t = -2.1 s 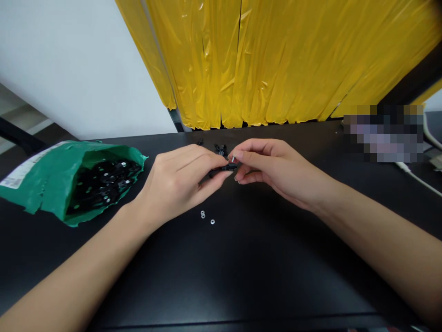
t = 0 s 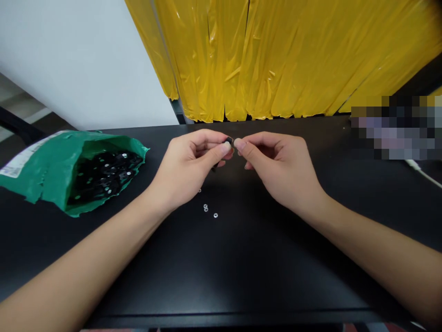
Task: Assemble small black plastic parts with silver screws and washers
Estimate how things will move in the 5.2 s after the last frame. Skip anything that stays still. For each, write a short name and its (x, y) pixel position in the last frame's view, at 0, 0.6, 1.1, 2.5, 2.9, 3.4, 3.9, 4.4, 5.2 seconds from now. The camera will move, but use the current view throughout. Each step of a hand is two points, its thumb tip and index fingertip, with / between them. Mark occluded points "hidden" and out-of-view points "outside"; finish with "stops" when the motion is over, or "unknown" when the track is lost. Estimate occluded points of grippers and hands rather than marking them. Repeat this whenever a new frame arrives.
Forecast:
black plastic hinged assembly: (227, 145) (225, 143) (221, 143) (220, 143) (227, 148) (230, 150) (228, 151) (233, 159) (232, 156)
left hand: (234, 147)/(232, 145) (228, 137)/(228, 135) (221, 130)/(229, 133) (224, 136)/(227, 136) (232, 144)/(234, 136) (232, 148)/(234, 140) (232, 149)/(234, 136) (237, 157)/(233, 145) (229, 148)/(229, 143)
right hand: (234, 143)/(230, 154) (218, 163)/(221, 180) (219, 165)/(219, 182) (238, 136)/(237, 125) (233, 136)/(234, 134) (234, 136)/(233, 140) (232, 141)/(231, 152) (229, 139)/(235, 157) (235, 145)/(235, 153)

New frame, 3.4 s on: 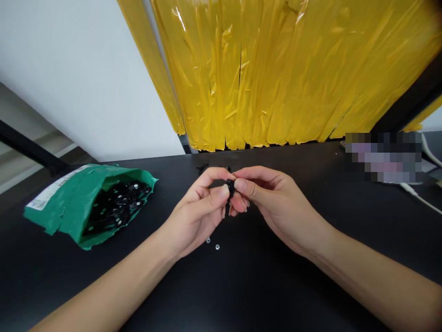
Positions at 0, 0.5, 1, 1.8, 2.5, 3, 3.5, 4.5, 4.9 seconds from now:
black plastic hinged assembly: (230, 191) (228, 192) (232, 199) (231, 196) (231, 198) (229, 195) (228, 194) (232, 200) (231, 199)
left hand: (231, 189)/(232, 181) (231, 190)/(232, 178) (235, 198)/(232, 187) (229, 189)/(229, 184) (231, 188)/(230, 185) (229, 181)/(227, 182) (229, 185)/(227, 182) (233, 190)/(229, 184) (234, 190)/(231, 185)
right hand: (232, 182)/(232, 181) (230, 186)/(231, 192) (228, 184)/(234, 196) (233, 189)/(234, 194) (230, 190)/(236, 199) (231, 191)/(235, 194) (231, 193)/(234, 193) (229, 187)/(235, 199) (232, 190)/(238, 201)

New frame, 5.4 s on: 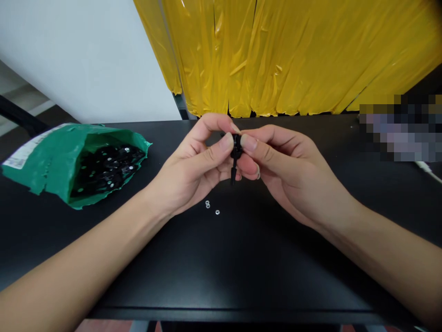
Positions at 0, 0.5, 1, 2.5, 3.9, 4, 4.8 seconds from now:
black plastic hinged assembly: (235, 151) (232, 148) (234, 150) (238, 152) (241, 138) (239, 138) (250, 153)
left hand: (238, 139)/(233, 136) (243, 135)/(234, 134) (246, 137)/(242, 126) (243, 137)/(243, 133) (248, 149)/(241, 137) (250, 152)/(241, 136) (250, 164)/(252, 156)
right hand: (237, 137)/(241, 152) (238, 135)/(239, 150) (240, 140)/(241, 150) (254, 137)/(238, 159) (244, 133)/(242, 136) (245, 133)/(242, 134) (260, 143)/(253, 152)

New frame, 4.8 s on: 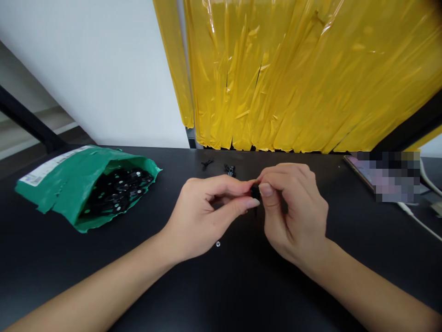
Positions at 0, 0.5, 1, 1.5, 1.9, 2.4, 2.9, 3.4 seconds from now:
black plastic hinged assembly: (255, 194) (244, 180) (247, 185) (245, 181) (244, 181) (252, 186) (246, 182) (250, 187)
left hand: (255, 202)/(257, 196) (249, 189)/(246, 179) (248, 193)/(247, 192) (249, 190)/(249, 183) (247, 189)/(243, 179) (252, 194)/(254, 185) (249, 191)/(247, 184) (251, 196)/(257, 189)
right hand: (263, 186)/(258, 193) (245, 178)/(244, 173) (251, 180)/(248, 186) (249, 178)/(245, 180) (243, 185)/(246, 177) (257, 185)/(253, 194) (248, 180)/(247, 174) (254, 181)/(250, 183)

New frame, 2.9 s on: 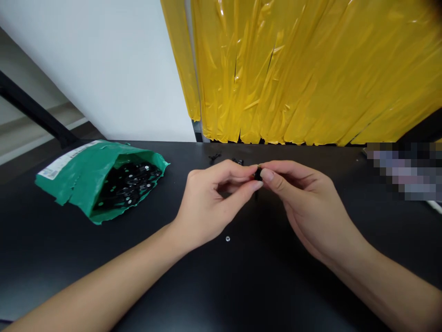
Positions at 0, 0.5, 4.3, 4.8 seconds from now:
black plastic hinged assembly: (258, 175) (262, 181) (289, 189) hidden
black plastic strip: hidden hidden (315, 195) (275, 185)
left hand: (262, 186)/(260, 178) (264, 191)/(271, 184) unknown
right hand: (261, 174)/(260, 167) (267, 174)/(263, 177) (307, 162)/(298, 166) (284, 187)/(286, 191)

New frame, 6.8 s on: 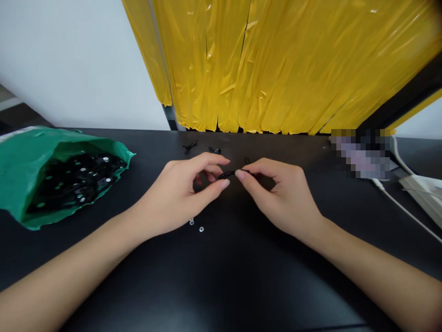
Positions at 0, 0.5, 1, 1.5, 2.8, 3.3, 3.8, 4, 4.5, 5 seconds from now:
black plastic bracket piece: (215, 177) (219, 169) (223, 163) (222, 167) (221, 172) (223, 185) (220, 189) (220, 189) (219, 187) (218, 185)
black plastic strip: (231, 173) (233, 173) (230, 180) (228, 185) (239, 167) (239, 177) (242, 183) (243, 183) (237, 183) (237, 181)
left hand: (227, 181)/(229, 166) (230, 166)/(233, 166) (230, 161)/(238, 172) (234, 173)/(237, 171) (227, 171)/(225, 164) (233, 194)/(226, 179) (229, 194)/(226, 180) (230, 196)/(229, 185) (228, 190)/(235, 189) (229, 187)/(235, 184)
right hand: (238, 175)/(236, 181) (228, 179)/(221, 187) (223, 189)/(223, 206) (221, 189)/(224, 210) (236, 172)/(233, 175) (233, 185)/(230, 171) (233, 191)/(223, 175) (234, 190)/(226, 179) (234, 188)/(231, 187) (233, 186)/(231, 193)

